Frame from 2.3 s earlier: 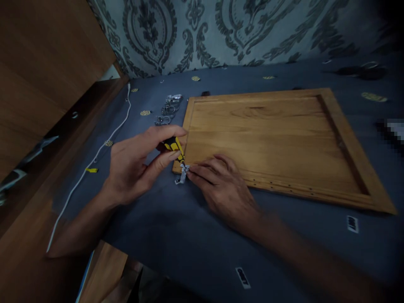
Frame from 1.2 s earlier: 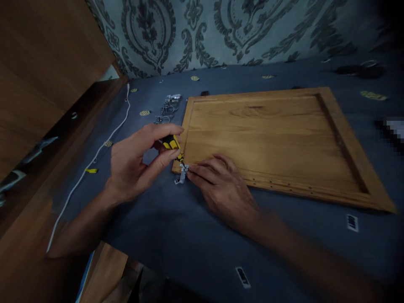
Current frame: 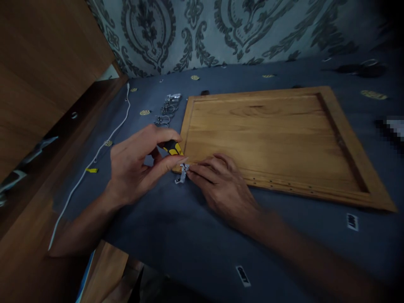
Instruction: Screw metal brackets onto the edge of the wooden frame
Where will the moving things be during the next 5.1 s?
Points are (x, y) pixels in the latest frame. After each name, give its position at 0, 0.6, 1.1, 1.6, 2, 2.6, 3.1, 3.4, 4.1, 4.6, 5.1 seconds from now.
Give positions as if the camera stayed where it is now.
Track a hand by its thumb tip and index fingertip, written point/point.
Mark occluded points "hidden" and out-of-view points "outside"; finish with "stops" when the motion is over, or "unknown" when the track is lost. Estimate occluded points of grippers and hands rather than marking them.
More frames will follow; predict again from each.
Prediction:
yellow and black screwdriver: (175, 150) (164, 145) (172, 146) (173, 148) (174, 150) (140, 137) (163, 143) (170, 147) (170, 145) (171, 145) (174, 150)
left hand: (187, 153)/(186, 146) (175, 150)/(175, 125) (182, 148)/(182, 137) (187, 150)/(179, 145) (189, 154)/(178, 146) (139, 120)/(134, 110) (175, 147)/(177, 137) (175, 149)/(181, 127) (175, 148)/(180, 124) (174, 147)/(183, 126) (183, 151)/(192, 136)

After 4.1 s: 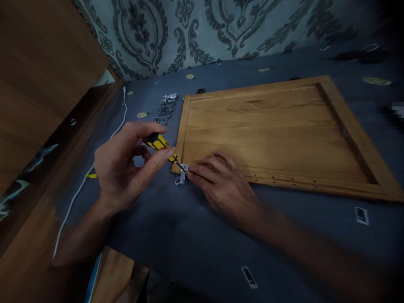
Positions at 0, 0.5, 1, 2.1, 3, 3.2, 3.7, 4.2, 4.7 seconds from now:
yellow and black screwdriver: (164, 147) (165, 147) (169, 152) (171, 153) (168, 152) (168, 151) (134, 141) (163, 147) (167, 150)
left hand: (171, 149)/(173, 125) (170, 149)/(175, 128) (178, 152)/(186, 136) (171, 154)/(181, 136) (171, 155)/(174, 133) (172, 155)/(177, 136) (122, 124)/(132, 137) (168, 147)/(171, 125) (170, 150)/(178, 129)

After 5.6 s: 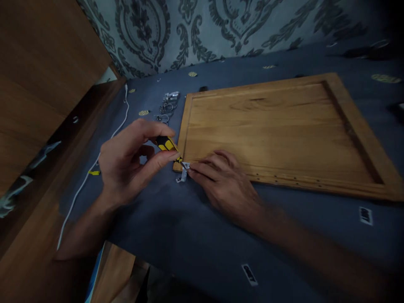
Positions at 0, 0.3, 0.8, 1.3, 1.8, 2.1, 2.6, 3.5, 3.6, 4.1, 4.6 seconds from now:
yellow and black screwdriver: (170, 147) (169, 145) (171, 146) (158, 139) (169, 144) (169, 144) (172, 146) (160, 136) (162, 137) (162, 133) (169, 137)
left hand: (177, 149)/(180, 134) (180, 148)/(178, 137) (177, 147)/(176, 135) (159, 133)/(152, 114) (172, 147)/(171, 127) (173, 148)/(176, 127) (177, 151)/(177, 135) (156, 135)/(152, 115) (159, 136)/(155, 117) (159, 134)/(157, 115) (165, 138)/(161, 126)

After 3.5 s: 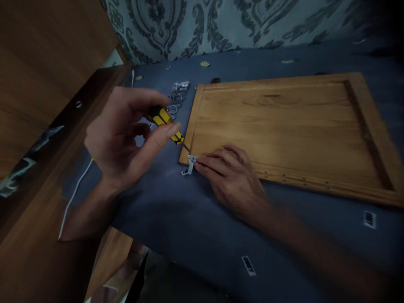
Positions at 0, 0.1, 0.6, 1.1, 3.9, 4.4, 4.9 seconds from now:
yellow and black screwdriver: (169, 126) (170, 126) (167, 122) (174, 129) (167, 143) stops
left hand: (173, 122)/(173, 98) (175, 124)/(176, 101) (176, 122)/(176, 101) (180, 126)/(177, 113) unknown

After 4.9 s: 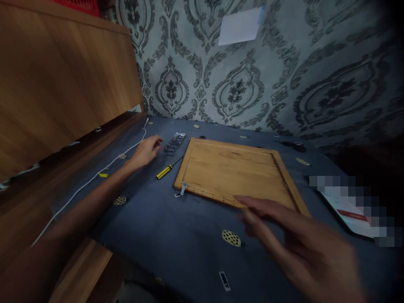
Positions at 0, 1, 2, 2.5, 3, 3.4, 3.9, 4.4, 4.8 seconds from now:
metal hook bracket: (169, 151) (166, 157) (187, 211) (198, 192) (198, 194) (195, 194) (194, 197) stops
left hand: (165, 144)/(162, 143) (161, 160)/(157, 158) (186, 199)/(182, 201) (191, 190)/(193, 180) (199, 212)/(197, 187) (200, 204)/(199, 190) (196, 206)/(199, 189) stops
right hand: (242, 218)/(232, 206) (206, 209)/(197, 206) (192, 222)/(185, 221) (195, 196)/(192, 201) (195, 192)/(191, 202) (194, 191)/(191, 205) (209, 200)/(200, 195) (206, 204)/(195, 195) (207, 206)/(194, 195)

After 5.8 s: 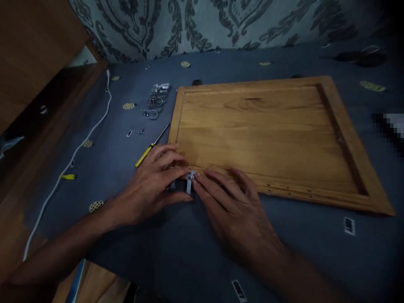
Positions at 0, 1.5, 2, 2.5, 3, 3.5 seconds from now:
left hand: (192, 198)/(193, 174) (192, 198)/(194, 174) (191, 197)/(191, 174) (151, 152)/(153, 144) (145, 145)/(149, 143) (138, 138)/(142, 138)

